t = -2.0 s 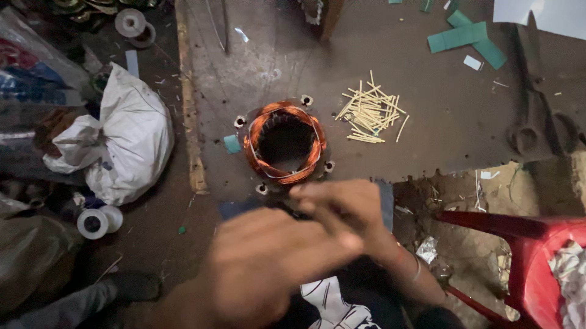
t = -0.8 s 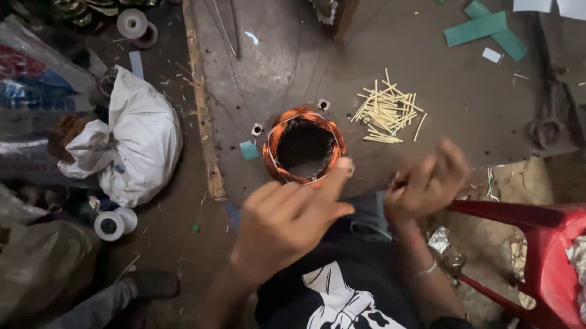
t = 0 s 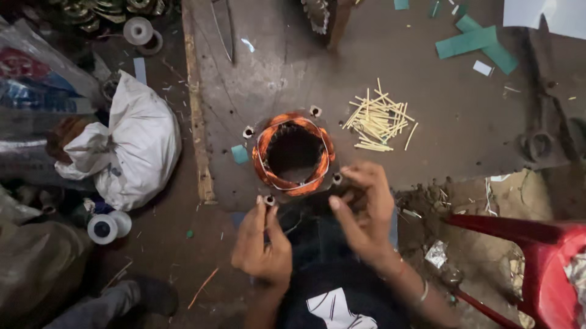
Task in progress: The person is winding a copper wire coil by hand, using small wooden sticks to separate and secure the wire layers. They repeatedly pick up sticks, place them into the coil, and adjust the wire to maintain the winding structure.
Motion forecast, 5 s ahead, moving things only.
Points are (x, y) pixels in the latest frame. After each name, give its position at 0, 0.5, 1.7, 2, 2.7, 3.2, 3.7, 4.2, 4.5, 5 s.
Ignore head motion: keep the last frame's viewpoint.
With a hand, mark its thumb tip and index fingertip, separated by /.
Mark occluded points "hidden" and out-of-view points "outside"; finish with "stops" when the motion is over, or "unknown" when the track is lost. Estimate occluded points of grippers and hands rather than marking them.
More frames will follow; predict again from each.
left hand: (272, 205)/(259, 195) (236, 164)/(231, 140) (30, 264)/outside (332, 166)/(259, 99) (275, 208)/(252, 189) (311, 197)/(298, 179) (350, 291)/(357, 284) (305, 214)/(323, 188) (307, 203)/(316, 191) (304, 205)/(311, 192)
right hand: (335, 198)/(346, 173) (348, 225)/(334, 217) (319, 199)/(374, 113) (311, 79)/(288, 92) (321, 177)/(327, 174) (361, 171)/(357, 173) (338, 210)/(322, 228) (398, 255)/(395, 256) (408, 262)/(405, 262) (335, 222)/(341, 197)

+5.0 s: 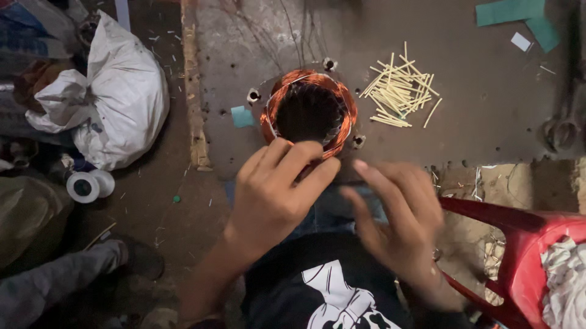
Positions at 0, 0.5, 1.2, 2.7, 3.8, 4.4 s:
thin pale yellow stick: hidden hidden hidden hidden (451, 246) (428, 237)
left hand: (321, 174)/(332, 159) (324, 163)/(333, 156) (323, 167)/(331, 154) (401, 270)/(421, 266) (389, 244)/(388, 237) (369, 248)/(369, 240)
right hand: (350, 195)/(363, 167) (345, 178)/(349, 172) (348, 166)/(352, 160) (480, 180)/(498, 177) (444, 250)/(437, 237) (418, 241)/(408, 232)

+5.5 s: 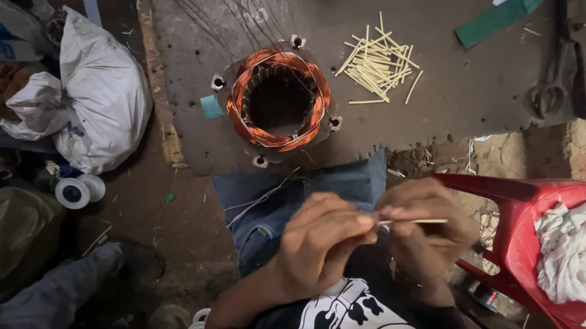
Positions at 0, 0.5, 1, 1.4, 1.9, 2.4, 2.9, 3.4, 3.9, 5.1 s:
thin pale yellow stick: (414, 221) (425, 218) (424, 215) (419, 208) (413, 213) (402, 218) (374, 204) (338, 213) (313, 171) (313, 172)
left hand: (373, 237)/(360, 222) (363, 223)/(360, 213) (368, 235)/(359, 224) (360, 237)/(351, 229) (362, 236)/(350, 230) (346, 223)/(343, 217) (348, 216)/(350, 201) (361, 243)/(364, 248) (331, 194)/(336, 184) (316, 210)/(327, 192)
right hand: (401, 224)/(395, 213) (414, 218)/(407, 212) (419, 222)/(411, 211) (417, 217)/(403, 206) (407, 218)/(400, 207) (380, 219)/(377, 211) (360, 203)/(363, 193) (370, 297)/(384, 283) (425, 252)/(398, 231) (339, 213)/(338, 203)

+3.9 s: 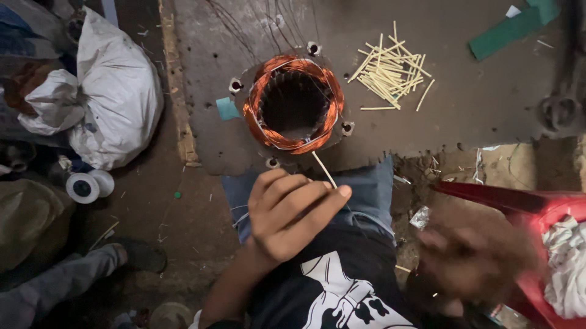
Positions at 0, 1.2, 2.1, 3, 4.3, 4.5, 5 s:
thin pale yellow stick: (325, 171) (323, 173) (260, 165) stops
thin pale yellow stick: hidden hidden hidden hidden (443, 244) (437, 243) (424, 233)
left hand: (340, 196)/(346, 185) (325, 211)/(336, 194) (279, 178)/(263, 152) (333, 166)/(335, 156) (381, 243)/(401, 218) (374, 244)/(393, 219) (373, 237)/(374, 217)
right hand: (432, 257)/(406, 235) (347, 215)/(347, 205) (356, 138)/(357, 116) (414, 103)/(416, 96) (447, 260)/(438, 231) (432, 233)/(437, 228) (415, 229)/(408, 232)

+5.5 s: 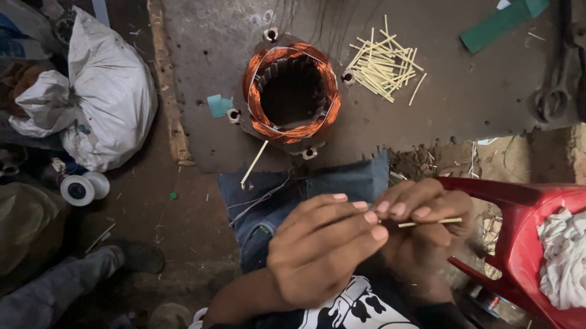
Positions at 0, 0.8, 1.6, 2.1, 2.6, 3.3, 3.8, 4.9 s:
motor stator with copper coil: (291, 93) (291, 93) (291, 93) (291, 93) (291, 93) (291, 93) (298, 89) (306, 100)
thin pale yellow stick: (430, 222) (424, 220) (391, 218) (380, 216) (330, 211) (297, 161) (297, 158) hidden
left hand: (361, 240)/(377, 230) (377, 241)/(380, 230) (363, 225)/(369, 205) (340, 222)/(340, 206) (325, 192)/(316, 194) (312, 176)/(300, 167) (314, 172)/(305, 164) (317, 177)/(326, 154)
right hand: (433, 226)/(419, 218) (413, 212)/(417, 211) (386, 231)/(378, 211) (370, 233)/(365, 209) (362, 281)/(357, 275) (328, 157)/(325, 149) (314, 146)/(355, 48) (350, 188)/(358, 182)

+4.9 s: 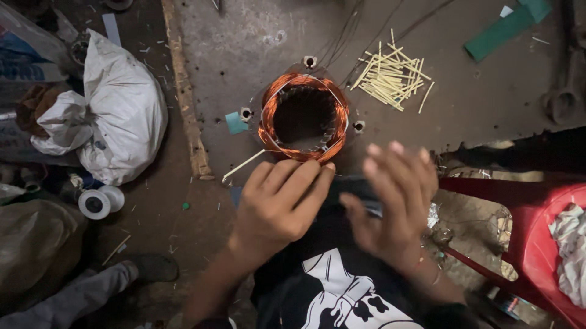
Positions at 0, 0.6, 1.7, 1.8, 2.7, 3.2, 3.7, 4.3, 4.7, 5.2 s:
left hand: (319, 188)/(328, 165) (326, 190)/(357, 176) (306, 195)/(328, 160) (309, 192)/(326, 160) (315, 189)/(321, 172) (311, 190)/(322, 166) (312, 187)/(318, 164) (312, 182)/(318, 159) stops
right hand: (352, 198)/(360, 192) (354, 222)/(361, 213) (336, 192)/(339, 188) (335, 193)/(339, 189) (338, 196)/(342, 192) (336, 189)/(337, 180) (331, 184)/(335, 177) (329, 189)/(331, 181) (328, 180)/(331, 171) (427, 189)/(425, 185)

